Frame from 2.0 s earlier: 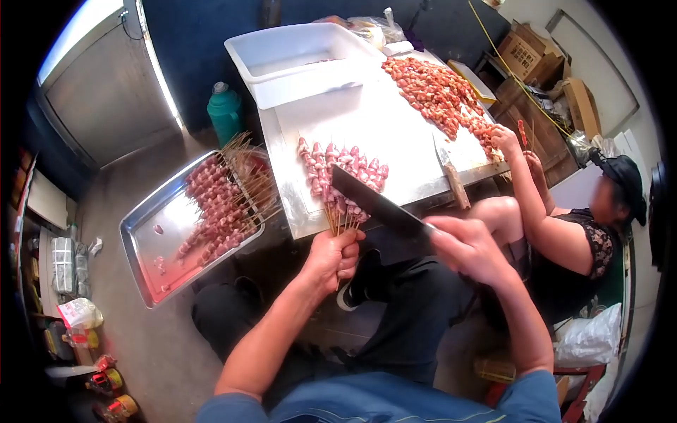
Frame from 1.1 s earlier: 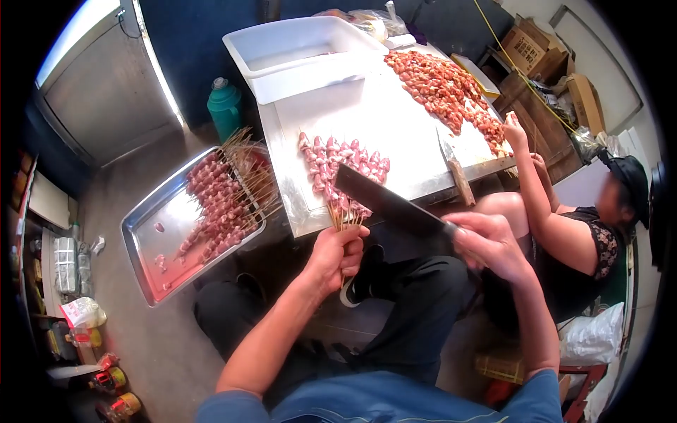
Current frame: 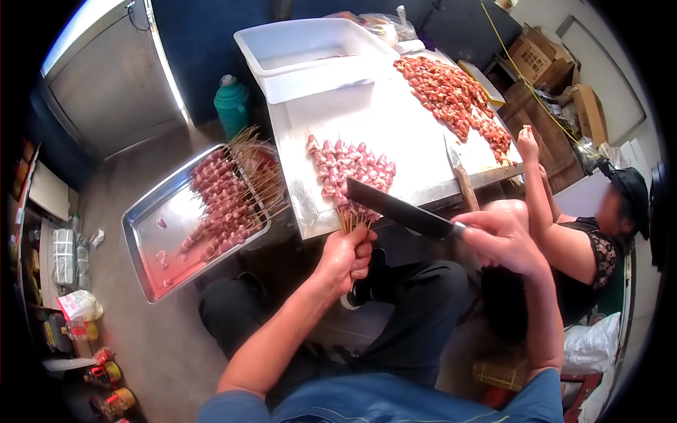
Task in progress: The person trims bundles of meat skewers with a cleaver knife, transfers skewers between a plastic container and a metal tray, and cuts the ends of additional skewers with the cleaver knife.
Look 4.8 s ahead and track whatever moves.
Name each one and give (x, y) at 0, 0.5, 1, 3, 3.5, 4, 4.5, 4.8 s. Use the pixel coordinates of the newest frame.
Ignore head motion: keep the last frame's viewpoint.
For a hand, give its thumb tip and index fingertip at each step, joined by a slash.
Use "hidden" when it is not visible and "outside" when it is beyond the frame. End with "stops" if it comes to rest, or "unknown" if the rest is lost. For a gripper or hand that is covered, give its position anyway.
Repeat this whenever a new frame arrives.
cleaver with wooden handle: (407, 211) (372, 179) (357, 143) (398, 165) (383, 149) (404, 137) (422, 172) (407, 161)
right hand: (468, 232)/(456, 229) (425, 196)/(414, 198) (410, 159)/(402, 158) (442, 183)/(441, 196) (432, 164)/(426, 172) (457, 160)/(446, 166) (471, 188)/(462, 191) (450, 177)/(442, 187)

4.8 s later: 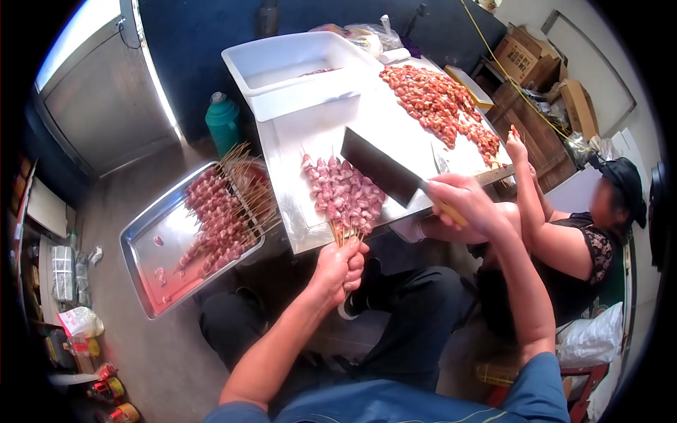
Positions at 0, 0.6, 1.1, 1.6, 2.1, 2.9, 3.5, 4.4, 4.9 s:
cleaver with wooden handle: (391, 172) (396, 175) (385, 165) (378, 161) (397, 201) (424, 194) (419, 199) (406, 190) (405, 191)
bundle of meat skewers: hidden hidden (345, 196) (346, 196) (349, 202) (340, 194) (296, 16) (299, 71) (299, 71)
right hand: (435, 186)/(428, 196) (436, 193)/(431, 203) (432, 181)/(424, 188) (433, 187)/(423, 191) (448, 214)/(438, 219) (465, 236)/(451, 231) (446, 249)/(430, 240) (433, 244)/(421, 226) (421, 247)/(422, 227)

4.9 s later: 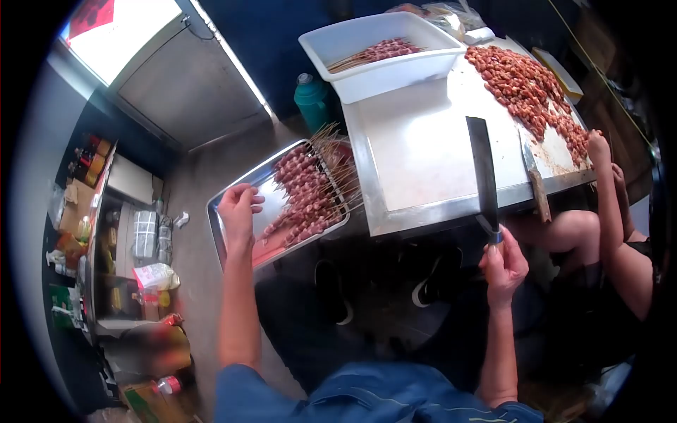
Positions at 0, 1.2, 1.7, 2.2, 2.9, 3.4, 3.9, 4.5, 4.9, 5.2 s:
cleaver with wooden handle: (486, 185) (471, 177) stops
left hand: (250, 186)/(252, 183) (284, 203)/(285, 202) (295, 199)/(293, 198) (312, 182)/(310, 181) (334, 197)/(336, 189) (341, 214)/(333, 183) (339, 203)/(335, 187) (339, 201)/(337, 192) (338, 205)/(336, 200) (336, 205)/(330, 203)
right hand: (495, 247)/(499, 225) (510, 238)/(517, 220) (509, 237)/(512, 222) (509, 237)/(510, 226) stops

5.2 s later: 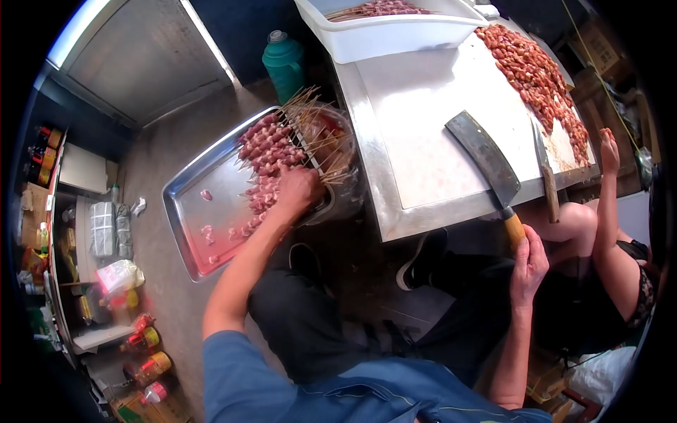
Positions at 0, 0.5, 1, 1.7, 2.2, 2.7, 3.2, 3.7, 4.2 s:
bundle of meat skewers: (271, 194) (272, 202) (252, 197) (236, 206) (235, 211) (212, 213) (208, 215) (184, 203) (179, 214)
left hand: (318, 187)/(311, 185) (278, 165)/(271, 167) (244, 158)/(253, 158) (233, 159)/(241, 159) (239, 169)/(245, 166) (214, 173)/(211, 168) (197, 177)/(197, 178) (150, 165)/(154, 166) (146, 184)/(147, 191)
right hand: (525, 238)/(524, 228) (526, 238)/(524, 227) (526, 238)/(526, 226) (319, 191)/(313, 166) (259, 173)/(261, 174) (290, 156)/(293, 157) (295, 197)/(295, 180) (327, 240)/(324, 234) (330, 252)/(328, 248)

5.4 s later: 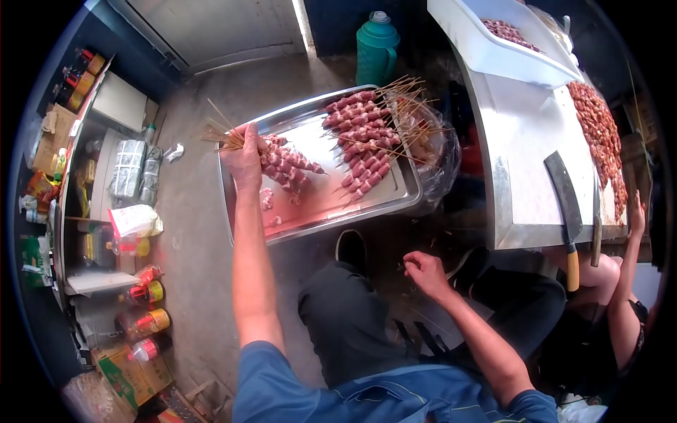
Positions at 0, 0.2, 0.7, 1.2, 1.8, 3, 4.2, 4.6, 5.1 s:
bundle of meat skewers: (277, 162) (279, 158) (273, 151) (297, 133) (374, 82) (547, 203) (550, 214) stops
left hand: (252, 122)/(252, 127) (250, 116)/(255, 122) (240, 95)/(251, 100) (274, 70)/(284, 78) outside (521, 265)/(534, 261) (538, 257)/(519, 263) (528, 251)/(526, 258) (522, 255)/(520, 264)
right hand: (408, 264)/(406, 259) (411, 268)/(408, 263) (409, 267)/(405, 264) (413, 257)/(406, 255) (422, 274)/(417, 271) (536, 299)/(501, 292) (521, 285)/(511, 290) (535, 283)/(511, 292) (542, 276)/(526, 280)

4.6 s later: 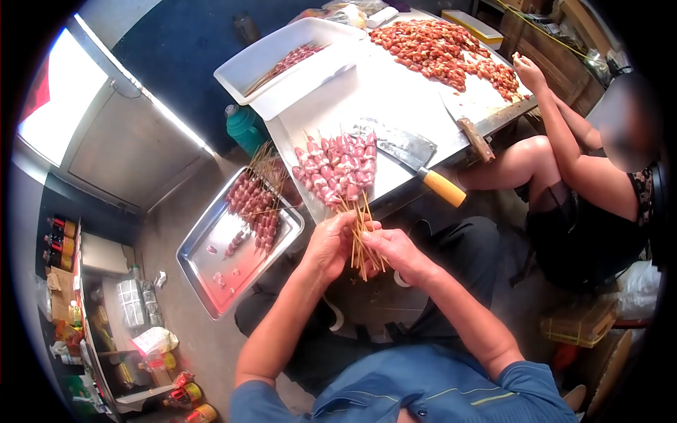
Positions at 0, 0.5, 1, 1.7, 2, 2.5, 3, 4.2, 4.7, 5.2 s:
left hand: (350, 212)/(364, 217) (351, 218)/(360, 225) (362, 213)/(366, 227) (354, 209)/(363, 214) (358, 208)/(364, 213) (358, 206)/(364, 207) (364, 208)/(367, 209) (350, 211)/(364, 211) (351, 219)/(357, 224) (334, 235)/(337, 240)
right hand: (366, 231)/(359, 251) (362, 223)/(364, 234) (362, 224)/(364, 228) (368, 224)/(365, 230) (366, 230)/(366, 233) (372, 223)/(370, 228) (379, 220)/(376, 229) (374, 221)/(370, 225) (368, 226)/(363, 230) (367, 226)/(370, 231)

